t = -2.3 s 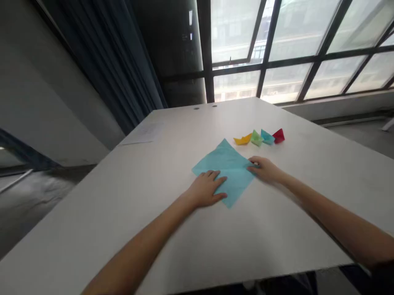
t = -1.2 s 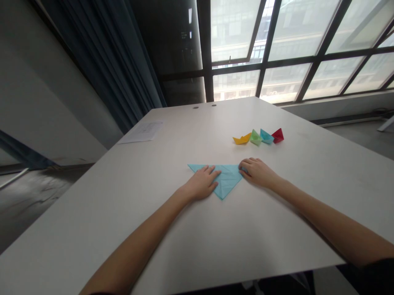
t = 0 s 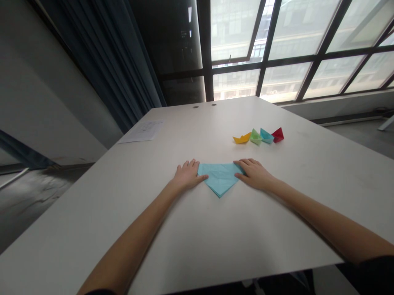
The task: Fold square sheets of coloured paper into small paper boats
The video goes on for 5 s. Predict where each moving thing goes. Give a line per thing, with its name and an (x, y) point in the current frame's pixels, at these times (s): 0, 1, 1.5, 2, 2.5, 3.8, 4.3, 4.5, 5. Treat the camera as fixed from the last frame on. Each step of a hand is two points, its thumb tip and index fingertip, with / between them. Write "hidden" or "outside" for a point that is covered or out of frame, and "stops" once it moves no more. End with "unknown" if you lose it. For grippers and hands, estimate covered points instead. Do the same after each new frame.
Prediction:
light blue square paper sheet: (220, 177) (218, 180) (234, 215) (237, 208) (239, 206) (234, 198) (236, 190) (235, 189) (226, 174)
left hand: (207, 176)/(200, 162) (199, 156)/(195, 154) (222, 169)/(221, 170) (223, 168)/(221, 169) (224, 169)/(223, 169) (224, 166)/(223, 174) (225, 170)/(222, 174) (223, 169)/(222, 176) (215, 161)/(215, 167)
right hand: (236, 174)/(233, 163) (239, 166)/(240, 171) (221, 163)/(218, 164) (220, 160)/(219, 162) (221, 160)/(221, 161) (226, 150)/(227, 154) (232, 145)/(232, 148) (232, 144)/(233, 148) (225, 163)/(224, 164)

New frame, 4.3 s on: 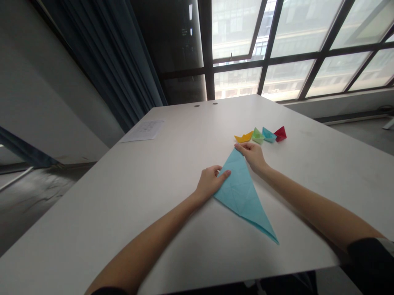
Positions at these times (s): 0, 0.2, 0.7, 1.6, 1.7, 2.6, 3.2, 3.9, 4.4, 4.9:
light blue square paper sheet: (239, 193) (239, 191) (230, 175) (233, 178) (237, 184) (237, 187) (215, 162) (208, 158) (211, 161) (212, 164)
left hand: (229, 171)/(225, 175) (227, 170)/(225, 177) (217, 161)/(218, 167) (219, 163)/(220, 169) (223, 166)/(223, 171) (223, 168)/(223, 174) (202, 154)/(203, 157) (193, 154)/(195, 157) (198, 155)/(199, 157) (201, 152)/(204, 159)
right hand: (236, 145)/(236, 149) (236, 144)/(236, 148) (228, 163)/(227, 165) (231, 152)/(230, 158) (231, 152)/(230, 157) (243, 138)/(239, 146) (229, 172)/(230, 174) (239, 170)/(233, 165) (226, 172)/(221, 157) (222, 173)/(221, 174)

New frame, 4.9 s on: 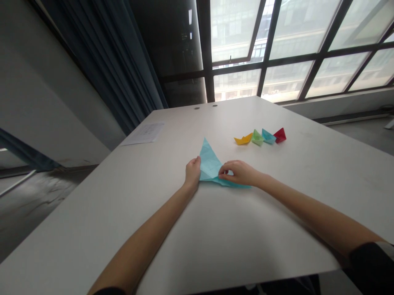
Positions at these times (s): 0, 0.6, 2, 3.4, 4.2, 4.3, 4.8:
light blue square paper sheet: (211, 168) (230, 159) (230, 171) (231, 178) stops
left hand: (200, 156)/(203, 163) (209, 165)/(209, 164) (211, 165)/(210, 164) (219, 177)/(221, 174) (217, 176)/(218, 178) (217, 175)/(218, 177) (218, 171)/(217, 171)
right hand: (221, 177)/(220, 178) (247, 147)/(248, 150) (244, 164)/(243, 162) (246, 179)/(242, 171) (238, 176)/(237, 177) (238, 175)/(237, 176) (237, 173)/(234, 171)

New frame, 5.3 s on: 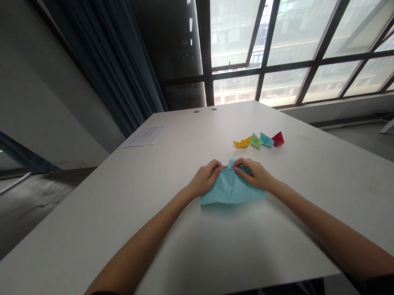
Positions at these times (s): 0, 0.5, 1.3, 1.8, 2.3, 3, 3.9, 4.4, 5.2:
light blue square paper sheet: (231, 184) (231, 184) (233, 171) (234, 172) (233, 169) (234, 167) (234, 168) (236, 167) (237, 182)
left hand: (221, 169)/(222, 171) (223, 172)/(223, 170) (215, 166)/(212, 164) (218, 169)/(217, 167) (219, 165)/(211, 159) (222, 169)/(220, 160) (220, 167)/(212, 154) (222, 171)/(225, 167) (233, 184)/(232, 179)
right hand: (236, 171)/(234, 170) (237, 171)/(236, 170) (245, 161)/(244, 160) (245, 160)/(244, 160) (244, 159)/(243, 158) (245, 157)/(245, 157) (246, 156)/(245, 156) (246, 155)/(245, 155) (238, 168)/(237, 167)

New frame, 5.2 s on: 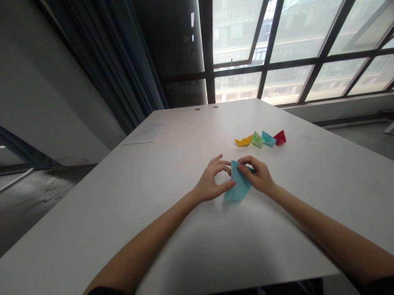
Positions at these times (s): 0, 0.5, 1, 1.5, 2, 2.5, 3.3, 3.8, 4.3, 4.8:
light blue square paper sheet: (239, 182) (236, 184) (229, 173) (227, 183) (227, 183) (227, 183) (229, 177) (226, 178) stops
left hand: (235, 183)/(233, 178) (229, 178)/(230, 175) (224, 170)/(223, 161) (221, 180)/(227, 175) (230, 199)/(228, 172) (230, 202)/(226, 169) (230, 186)/(224, 182) (227, 181)/(222, 180) (230, 188)/(222, 169) (219, 181)/(215, 168)
right hand: (240, 167)/(239, 166) (239, 168)/(238, 167) (238, 166)/(234, 158) (232, 176)/(228, 174) (233, 188)/(229, 176) (234, 178)/(230, 174) (233, 177)/(229, 172) (231, 180)/(224, 174) (230, 183)/(227, 168) (235, 179)/(231, 167)

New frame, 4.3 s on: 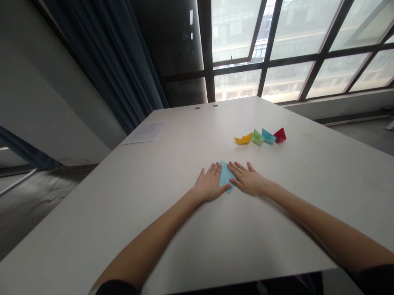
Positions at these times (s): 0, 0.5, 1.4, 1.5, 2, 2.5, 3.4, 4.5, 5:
left hand: (230, 185)/(222, 166) (219, 178)/(215, 165) (219, 178)/(215, 166) (219, 178)/(216, 166) (216, 182)/(218, 178) (224, 181)/(226, 179) (217, 176)/(218, 162) (226, 190)/(225, 186) (226, 190)/(225, 186)
right hand: (230, 180)/(227, 165) (234, 176)/(231, 164) (236, 175)/(236, 166) (236, 174)/(236, 167) (236, 178)/(235, 175) (232, 177)/(227, 176) (240, 176)/(232, 175) (236, 181)/(227, 183) (236, 189)/(233, 194)

